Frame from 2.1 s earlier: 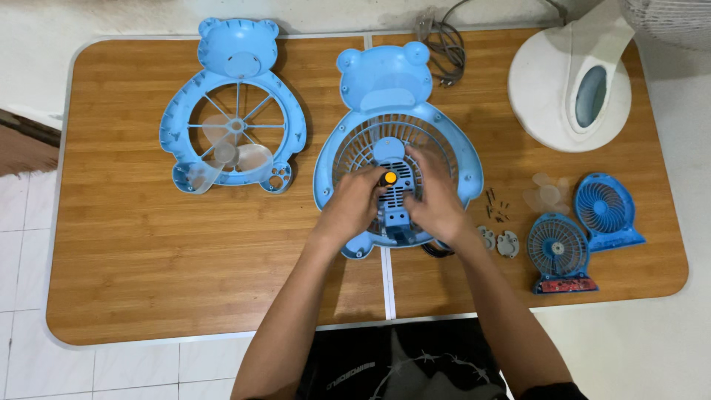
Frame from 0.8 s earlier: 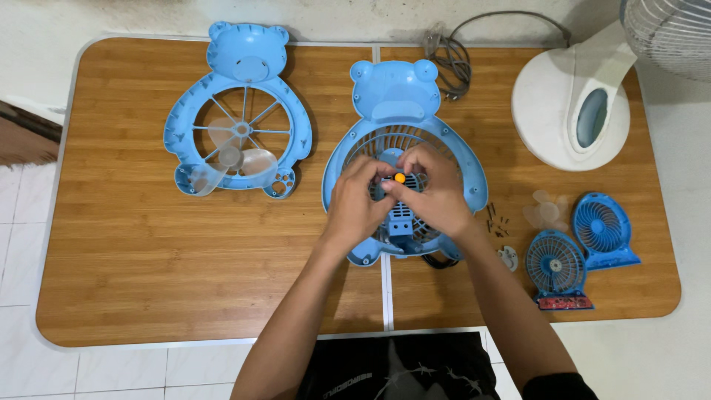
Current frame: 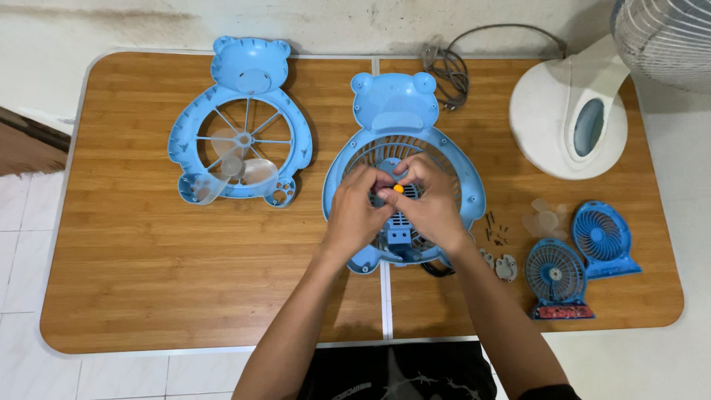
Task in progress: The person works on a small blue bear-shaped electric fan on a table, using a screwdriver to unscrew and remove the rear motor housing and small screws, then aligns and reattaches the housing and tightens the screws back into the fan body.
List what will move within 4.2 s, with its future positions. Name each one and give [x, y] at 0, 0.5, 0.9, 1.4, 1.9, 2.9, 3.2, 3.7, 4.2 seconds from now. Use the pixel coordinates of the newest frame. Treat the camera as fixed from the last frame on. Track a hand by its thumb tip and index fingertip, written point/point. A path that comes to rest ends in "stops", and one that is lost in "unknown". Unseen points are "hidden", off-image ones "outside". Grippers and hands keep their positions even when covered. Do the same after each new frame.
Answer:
right hand: [381, 194]/[406, 184] [386, 222]/[400, 163] [379, 220]/[386, 187] [380, 217]/[397, 178] [399, 191]/[387, 180] [389, 196]/[389, 185] [393, 193]/[387, 184] [383, 194]/[407, 185] [395, 194]/[385, 186]

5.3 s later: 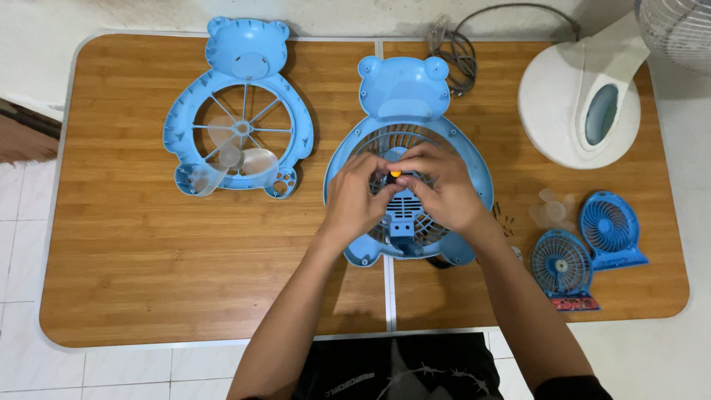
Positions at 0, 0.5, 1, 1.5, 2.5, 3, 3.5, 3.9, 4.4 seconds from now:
left hand: [399, 186]/[390, 170] [394, 182]/[386, 163] [383, 185]/[393, 166] [404, 192]/[388, 169] [399, 188]/[389, 170] [399, 188]/[382, 177] [395, 189]/[390, 174] stops
right hand: [398, 180]/[390, 166] [384, 182]/[394, 172] [379, 179]/[398, 169] [396, 178]/[392, 171] [398, 174]/[385, 172] [395, 179]/[387, 176] [393, 185]/[393, 174] [392, 187]/[392, 177] [400, 185]/[387, 183]

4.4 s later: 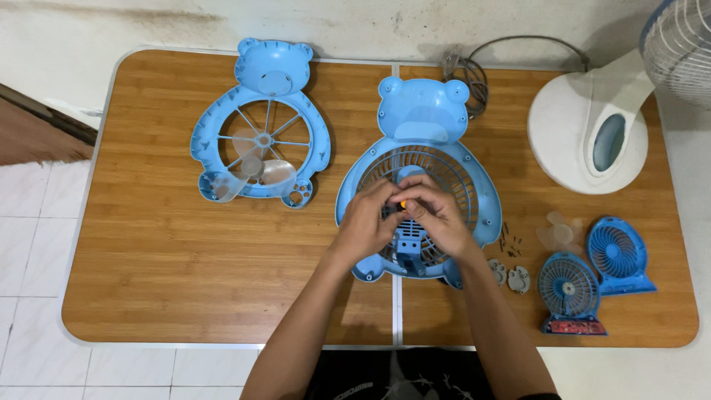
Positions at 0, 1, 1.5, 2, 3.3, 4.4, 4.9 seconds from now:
right hand: [409, 205]/[395, 203] [395, 205]/[396, 197] [405, 201]/[394, 193] [401, 202]/[395, 197] [394, 206]/[403, 194] [396, 210]/[405, 199] [406, 205]/[398, 197]

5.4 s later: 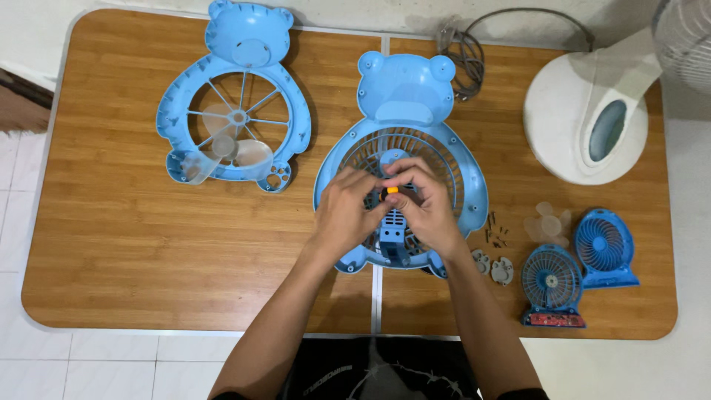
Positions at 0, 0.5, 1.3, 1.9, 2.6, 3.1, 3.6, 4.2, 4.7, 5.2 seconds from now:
black and orange screwdriver: [390, 192] [392, 188] [454, 163] [506, 205] [504, 205] [498, 207] [442, 157] [388, 163] [395, 175] [420, 180]
small dark screw: hidden hidden hidden hidden hidden [514, 206] [468, 198] [414, 198] hidden hidden
left hand: [395, 202]/[382, 189] [389, 199]/[385, 184] [463, 175]/[459, 151] [502, 215]/[507, 194] [497, 215]/[506, 194] [494, 217]/[502, 197] [451, 165]/[448, 151] [395, 171]/[391, 157] [403, 181]/[395, 165] [426, 191]/[426, 168]
right hand: [385, 197]/[385, 186] [384, 194]/[390, 180] [538, 202]/[540, 192] [507, 226]/[511, 220] [497, 216]/[505, 211] [514, 215]/[519, 196] [469, 204]/[468, 194] [418, 204]/[415, 199] [420, 205]/[413, 196] [439, 193]/[435, 185]

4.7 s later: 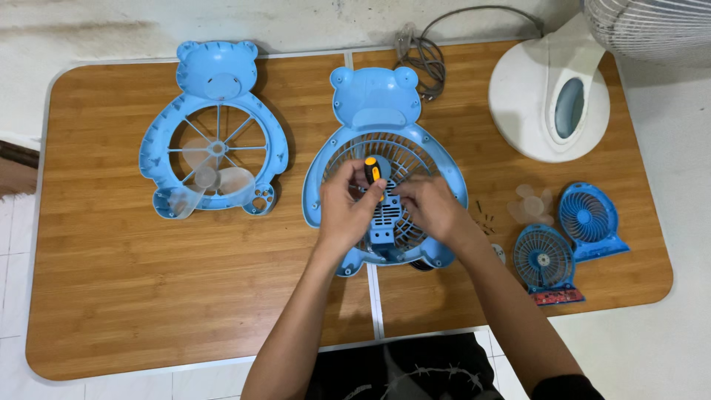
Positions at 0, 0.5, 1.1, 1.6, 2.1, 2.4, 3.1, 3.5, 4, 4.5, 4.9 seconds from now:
black and orange screwdriver: [374, 174] [398, 176] [402, 178] [404, 180] [405, 182] [408, 180] [409, 183] [405, 184] [402, 187] [408, 182] [411, 182]
left hand: [383, 179]/[373, 165] [405, 186]/[402, 164] [409, 187]/[407, 166] [408, 188]/[408, 168] [408, 190]/[409, 170] [404, 191]/[408, 166] [403, 192]/[402, 176] stops
right hand: [405, 202]/[396, 194] [420, 187]/[415, 180] [421, 185]/[417, 178] [426, 182]/[418, 172] [427, 182]/[418, 171] [422, 179]/[408, 167] [397, 182]/[420, 175] [407, 184]/[403, 173] [407, 182]/[399, 174] [397, 187]/[408, 177] [402, 188]/[402, 175]

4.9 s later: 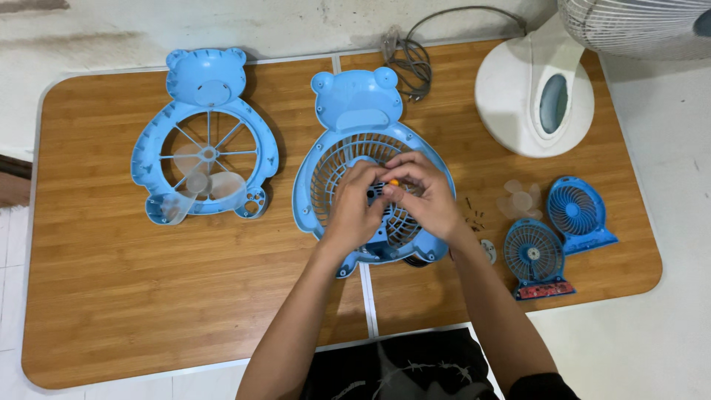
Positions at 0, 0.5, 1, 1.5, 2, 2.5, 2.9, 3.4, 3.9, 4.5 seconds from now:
left hand: [388, 195]/[387, 177] [391, 199]/[390, 171] [392, 195]/[386, 180] [393, 203]/[393, 182] [394, 197]/[388, 185] [393, 207]/[394, 187] [398, 201]/[389, 178] [395, 195]/[390, 181] [402, 202]/[395, 177] [394, 192]/[387, 181]
right hand: [386, 192]/[385, 179] [389, 193]/[399, 181] [385, 196]/[391, 179] [391, 193]/[384, 184] [382, 197]/[402, 186] [398, 194]/[386, 188] [387, 196]/[401, 184] [392, 194]/[388, 181] [401, 184]/[396, 177] [388, 186]/[400, 176]

